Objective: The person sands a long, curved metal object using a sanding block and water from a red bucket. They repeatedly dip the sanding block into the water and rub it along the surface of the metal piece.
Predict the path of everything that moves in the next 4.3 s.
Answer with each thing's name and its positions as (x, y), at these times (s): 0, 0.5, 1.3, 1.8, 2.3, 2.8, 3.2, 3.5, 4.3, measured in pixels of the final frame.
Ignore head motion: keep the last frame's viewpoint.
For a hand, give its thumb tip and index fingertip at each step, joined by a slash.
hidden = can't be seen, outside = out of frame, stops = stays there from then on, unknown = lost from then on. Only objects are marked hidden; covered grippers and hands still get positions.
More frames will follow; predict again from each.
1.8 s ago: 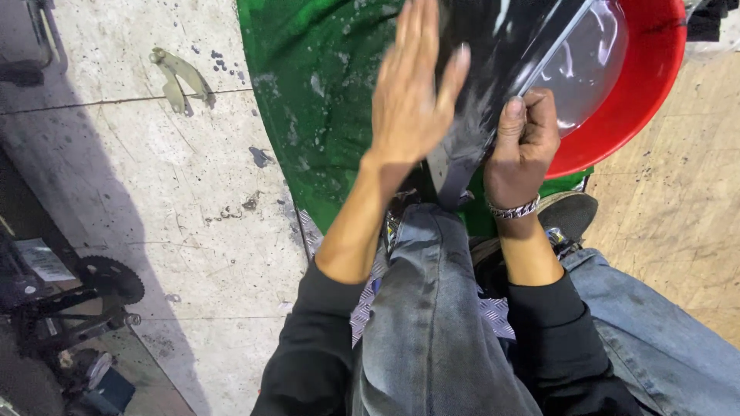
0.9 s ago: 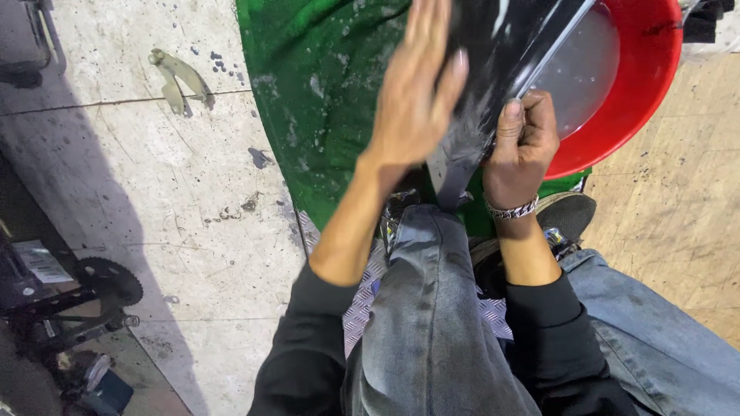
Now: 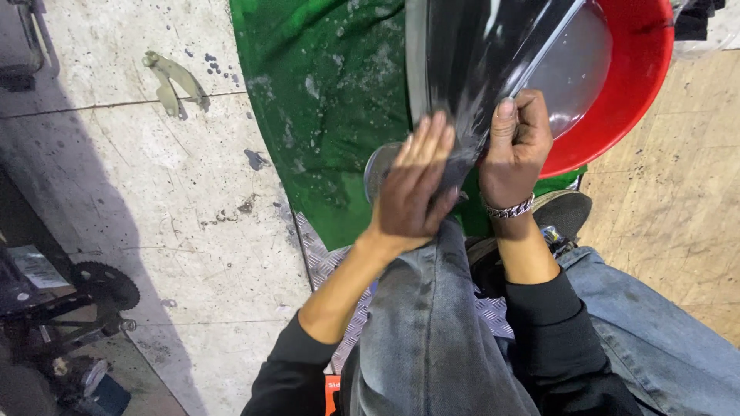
long curved black panel: (481, 52) (484, 53) (481, 54) (482, 53) (493, 51) (496, 53) (482, 52) (504, 54) (452, 62)
small dark sandpaper piece: (435, 125) (429, 79) (434, 138) (452, 107) (482, 43) (477, 38) (437, 125) (480, 28) hidden
left hand: (460, 186)/(454, 130) (454, 140)/(438, 81) (467, 199)/(458, 139) (481, 177)/(474, 115) (514, 118)/(509, 44) (513, 118)/(498, 45) (473, 186)/(458, 128) (527, 109)/(507, 28) (585, 23)/outside
right hand: (509, 101)/(494, 110) (504, 103)/(499, 110) (509, 106)/(494, 118) (506, 106)/(498, 120) (505, 109)/(499, 118) (511, 104)/(501, 116) (505, 105)/(499, 120) (512, 106)/(502, 115) (511, 105)/(501, 92)

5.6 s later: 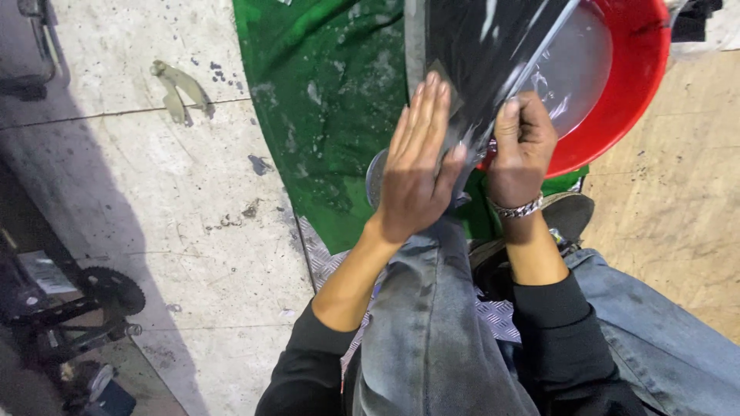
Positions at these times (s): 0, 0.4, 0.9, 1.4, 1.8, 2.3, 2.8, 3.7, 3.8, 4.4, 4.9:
long curved black panel: (481, 55) (470, 52) (472, 49) (470, 49) (472, 53) (473, 54) (476, 51) (477, 52) (477, 55) (478, 55) (498, 44)
small dark sandpaper piece: (439, 90) (425, 89) (426, 108) (423, 96) (425, 37) (435, 109) (444, 99) (424, 137) (410, 156) (435, 142) (465, 111)
left hand: (465, 146)/(448, 87) (456, 150)/(434, 91) (460, 169)/(439, 106) (458, 159)/(436, 95) (444, 92)/(431, 29) (467, 174)/(455, 113) (477, 170)/(463, 104) (455, 198)/(447, 142) (447, 212)/(439, 161) (465, 212)/(456, 148) (491, 190)/(479, 114)

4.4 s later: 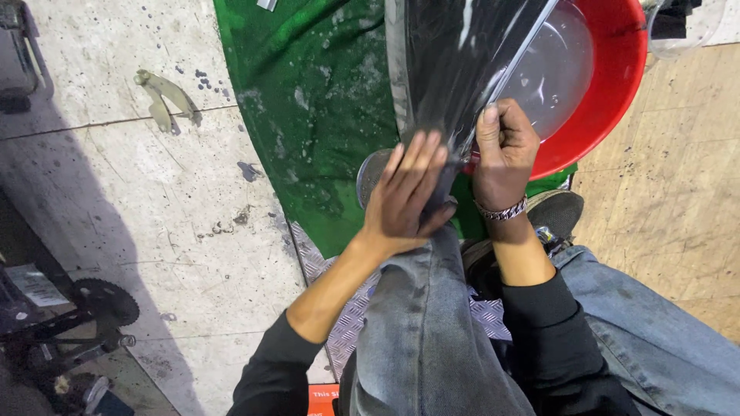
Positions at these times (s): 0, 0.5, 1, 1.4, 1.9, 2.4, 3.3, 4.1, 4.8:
long curved black panel: (461, 58) (483, 54) (520, 22) (579, 42) (555, 56) (528, 20) (530, 27) (515, 20) (517, 21)
small dark sandpaper piece: (424, 143) (451, 112) (472, 131) (468, 170) (447, 211) (452, 220) (426, 156) (432, 186) (441, 195)
left hand: (456, 211)/(445, 148) (481, 188)/(465, 114) (497, 188)/(479, 140) (513, 215)/(486, 162) (497, 252)/(460, 198) (505, 257)/(465, 211) (477, 204)/(422, 151) (483, 226)/(426, 180) (491, 239)/(439, 187)
right hand: (489, 108)/(476, 127) (508, 103)/(495, 120) (519, 92)/(504, 113) (527, 144)/(502, 166) (525, 151)/(498, 168) (522, 102)/(500, 132) (520, 107)/(501, 138) (520, 95)/(499, 131) (524, 100)/(499, 133)

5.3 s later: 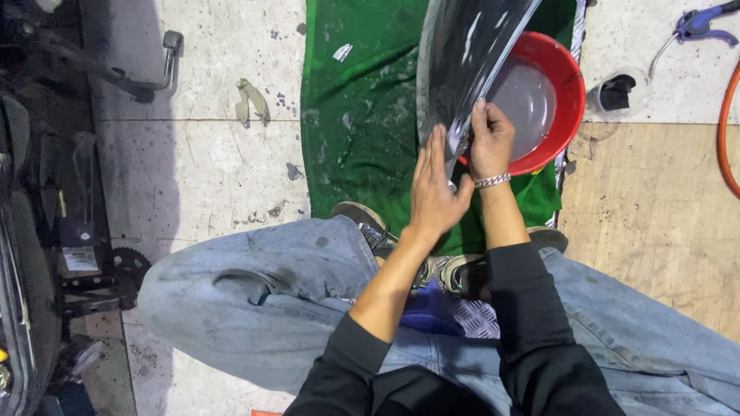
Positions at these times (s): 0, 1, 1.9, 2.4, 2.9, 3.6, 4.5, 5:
long curved black panel: (468, 53) (473, 48) (487, 34) (487, 34) (489, 30) (485, 40) (485, 42) (481, 45)
small dark sandpaper piece: (437, 135) (436, 143) (498, 116) (535, 100) (454, 144) (449, 104) (444, 126) (446, 113)
left hand: (466, 179)/(437, 128) (460, 176)/(436, 136) (512, 91)/(514, 89) (522, 120)/(533, 86) (465, 167)/(468, 142) (484, 141)/(457, 99) (486, 159)/(453, 121) (483, 149)/(453, 108)
right hand: (479, 102)/(470, 123) (480, 99)/(472, 123) (570, 94)/(566, 97) (555, 79)/(543, 79) (478, 105)/(475, 106) (488, 104)/(478, 115) (486, 105)/(480, 121) (486, 105)/(477, 124)

